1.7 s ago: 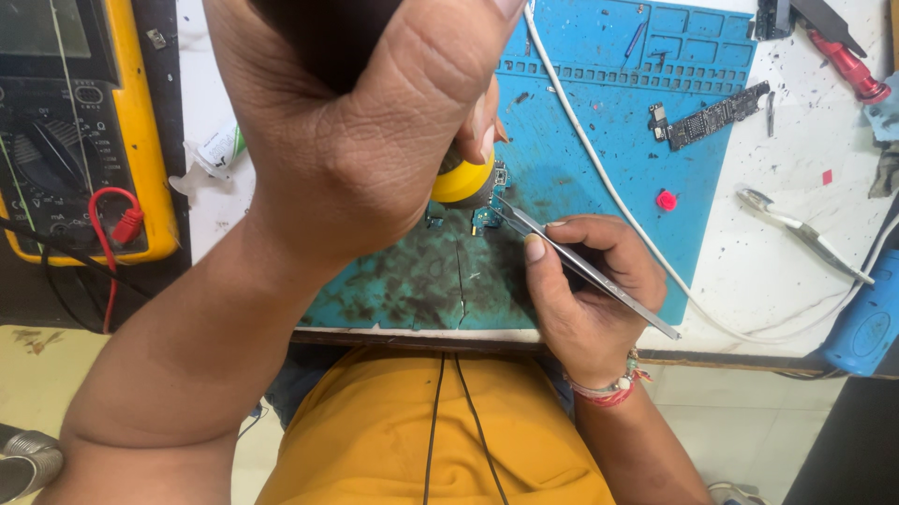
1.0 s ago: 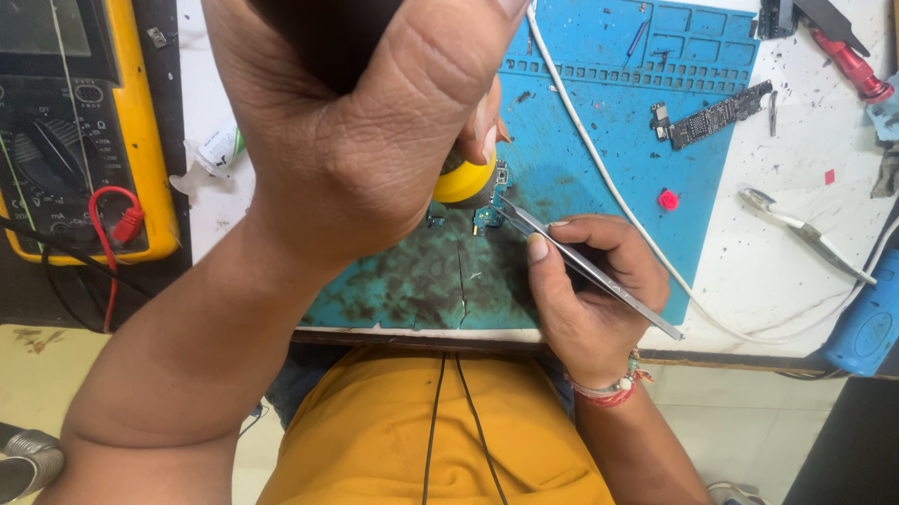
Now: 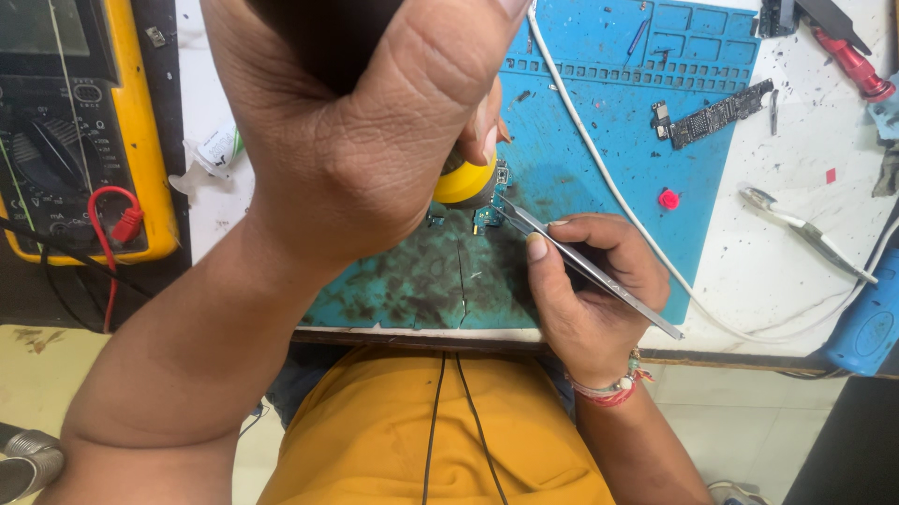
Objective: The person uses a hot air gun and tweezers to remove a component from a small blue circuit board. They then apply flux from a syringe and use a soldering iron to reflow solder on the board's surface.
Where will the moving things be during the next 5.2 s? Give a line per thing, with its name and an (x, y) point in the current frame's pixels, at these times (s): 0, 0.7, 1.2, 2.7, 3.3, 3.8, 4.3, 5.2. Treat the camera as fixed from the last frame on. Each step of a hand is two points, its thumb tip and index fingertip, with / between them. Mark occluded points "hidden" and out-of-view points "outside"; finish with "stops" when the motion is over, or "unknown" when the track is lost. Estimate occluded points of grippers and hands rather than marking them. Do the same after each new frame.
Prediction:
black and yellow hot air gun: (344, 53) (345, 54) (345, 54) (342, 54) (340, 54) (345, 55) (345, 54) (374, 68)
left hand: (475, 29)/(504, 64) (472, 29)/(499, 65) (472, 29)/(499, 65) (466, 34)/(493, 62) (472, 29)/(498, 58) (472, 33)/(498, 61) (472, 33)/(498, 61) (503, 43)/(522, 78)

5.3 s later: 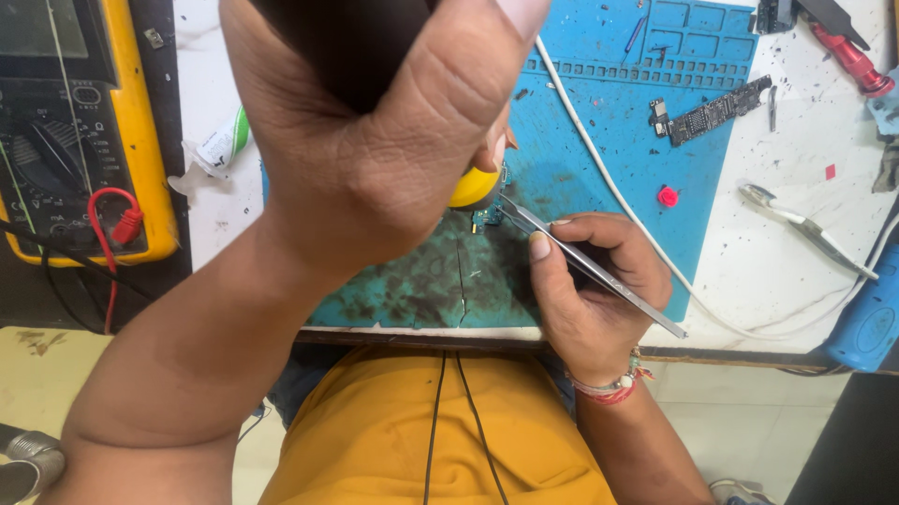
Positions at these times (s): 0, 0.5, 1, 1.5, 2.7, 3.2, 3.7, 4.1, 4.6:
black and yellow hot air gun: (368, 67) (354, 53) (357, 55) (374, 70) (365, 61) (365, 62) (361, 62) (360, 63) (354, 54)
left hand: (498, 39)/(517, 81) (487, 24)/(515, 51) (491, 27)/(510, 64) (507, 40)/(527, 75) (497, 44)/(516, 70) (499, 44)/(518, 70) (497, 35)/(517, 70) (493, 36)/(514, 70) (498, 25)/(513, 63)

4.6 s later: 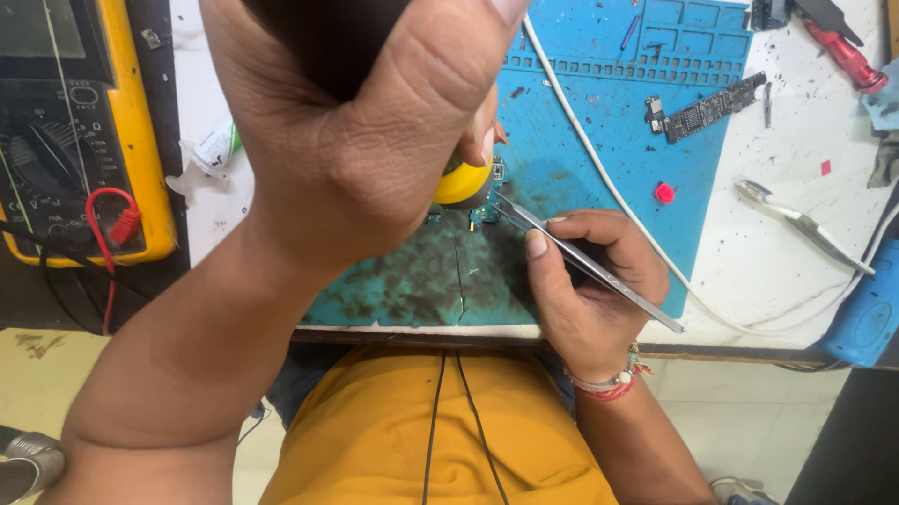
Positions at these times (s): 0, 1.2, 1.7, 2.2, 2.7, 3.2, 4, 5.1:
metal tweezers: (591, 265) (612, 271) (612, 270) (611, 267) (618, 265) (627, 269) (613, 263) (605, 255)
small blue circuit board: (486, 205) (486, 205) (486, 205) (486, 205) (486, 205) (511, 197) (484, 239) (471, 202)
right hand: (539, 236)/(561, 228) (564, 243)/(582, 236) (562, 241)/(580, 231) (562, 237)/(580, 230) (572, 236)/(590, 229) (584, 237)/(602, 229) (568, 235)/(589, 224) (559, 224)/(577, 216)

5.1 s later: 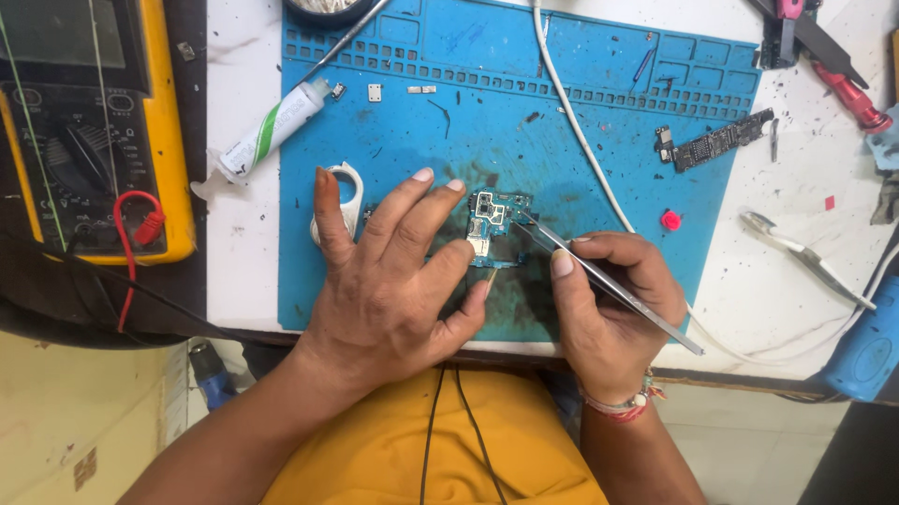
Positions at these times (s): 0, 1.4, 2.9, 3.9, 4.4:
metal tweezers: (610, 283) (621, 286) (587, 267) (584, 269) (590, 265)
small blue circuit board: (490, 227) (533, 261) stops
white magnifying loupe: (343, 201) (330, 213) (502, 227) stops
left hand: (484, 287)/(458, 260) (353, 237)/(303, 203) (494, 251)/(488, 206) (493, 251)/(487, 206) (489, 250)/(481, 203)
right hand: (567, 254)/(584, 247) (579, 257)/(592, 225) (547, 274)/(570, 237) (545, 275)/(566, 238) (549, 273)/(575, 236)

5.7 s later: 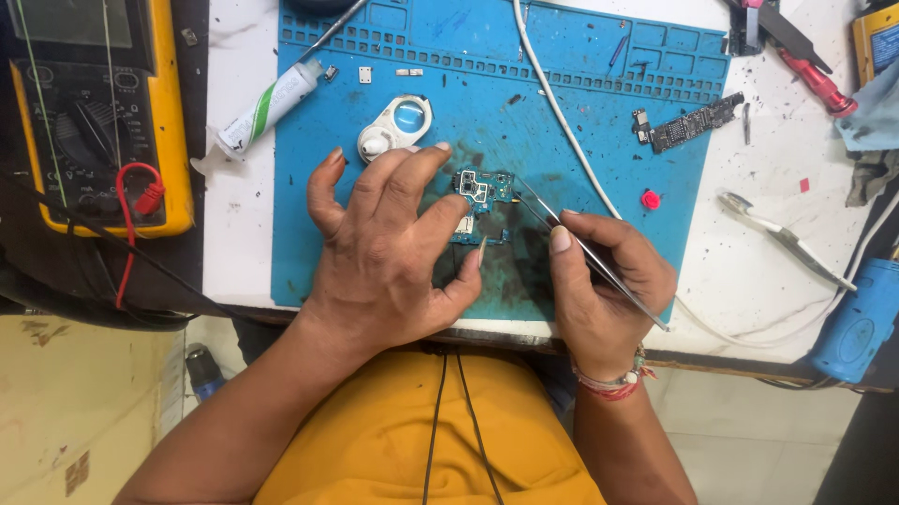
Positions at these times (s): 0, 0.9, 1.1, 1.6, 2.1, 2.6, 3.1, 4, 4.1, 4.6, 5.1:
metal tweezers: (590, 254) (599, 264) (596, 251) (593, 248) (601, 254) (592, 257) (590, 257) (598, 256) (599, 256) (615, 255) (597, 253)
small blue circuit board: (476, 203) (476, 205) (491, 216) (491, 216) (491, 216) (491, 216) (491, 216) (491, 216) (491, 216) (491, 216) (476, 215)
flux syringe with green and white label: (263, 112) (263, 112) (263, 112) (267, 102) (430, 197) (431, 200) (432, 203) (440, 209) (440, 208) (295, 119) (261, 102)
left hand: (477, 255)/(457, 211) (474, 254)/(454, 208) (447, 224)/(429, 185) (268, 144)/(249, 101) (428, 214)/(424, 184) (433, 216)/(431, 185) (435, 219)/(436, 187) (439, 226)/(442, 189) (436, 223)/(438, 186) (394, 185)/(364, 153) (475, 263)/(453, 211)
right hand: (564, 229)/(571, 217) (569, 231)/(576, 222) (574, 230)/(585, 214) (561, 233)/(580, 211) (579, 245)/(585, 219) (570, 251)/(577, 222) (568, 251)/(575, 223) (586, 258)/(592, 228) (588, 257)/(594, 227) (585, 244)/(597, 217) (565, 234)/(574, 217)

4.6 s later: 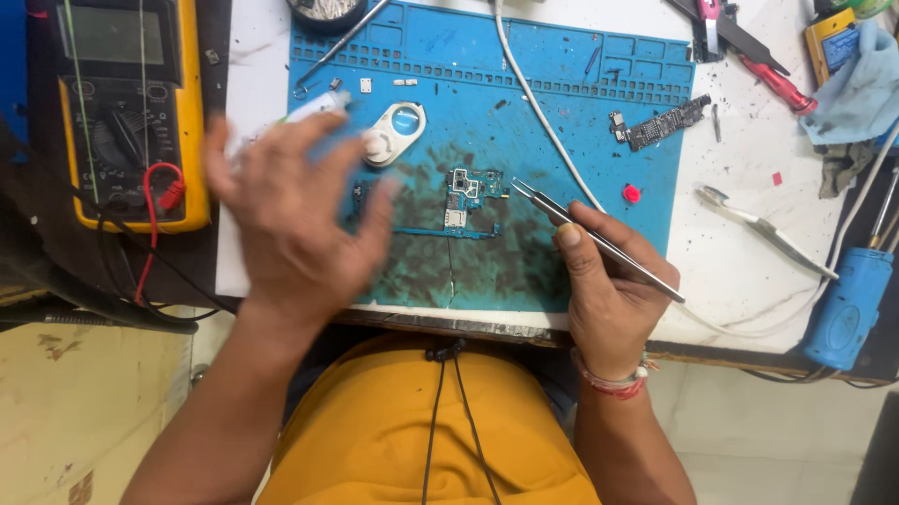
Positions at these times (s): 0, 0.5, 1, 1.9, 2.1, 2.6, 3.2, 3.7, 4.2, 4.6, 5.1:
metal tweezers: (598, 241) (582, 240) (579, 241) (558, 254) (555, 258) (563, 255) (556, 245) (541, 264) stops
flux syringe with green and white label: (298, 119) (267, 103) stops
left hand: (389, 178)/(361, 149) (467, 253)/(445, 203) (466, 252)/(445, 202) unknown
right hand: (570, 231)/(581, 207) (551, 223)/(559, 207) (546, 222)/(555, 207) (528, 228)/(537, 216) (526, 230)/(533, 219) (535, 227)/(548, 212) (528, 221)/(543, 201) (513, 236)/(521, 216) stops

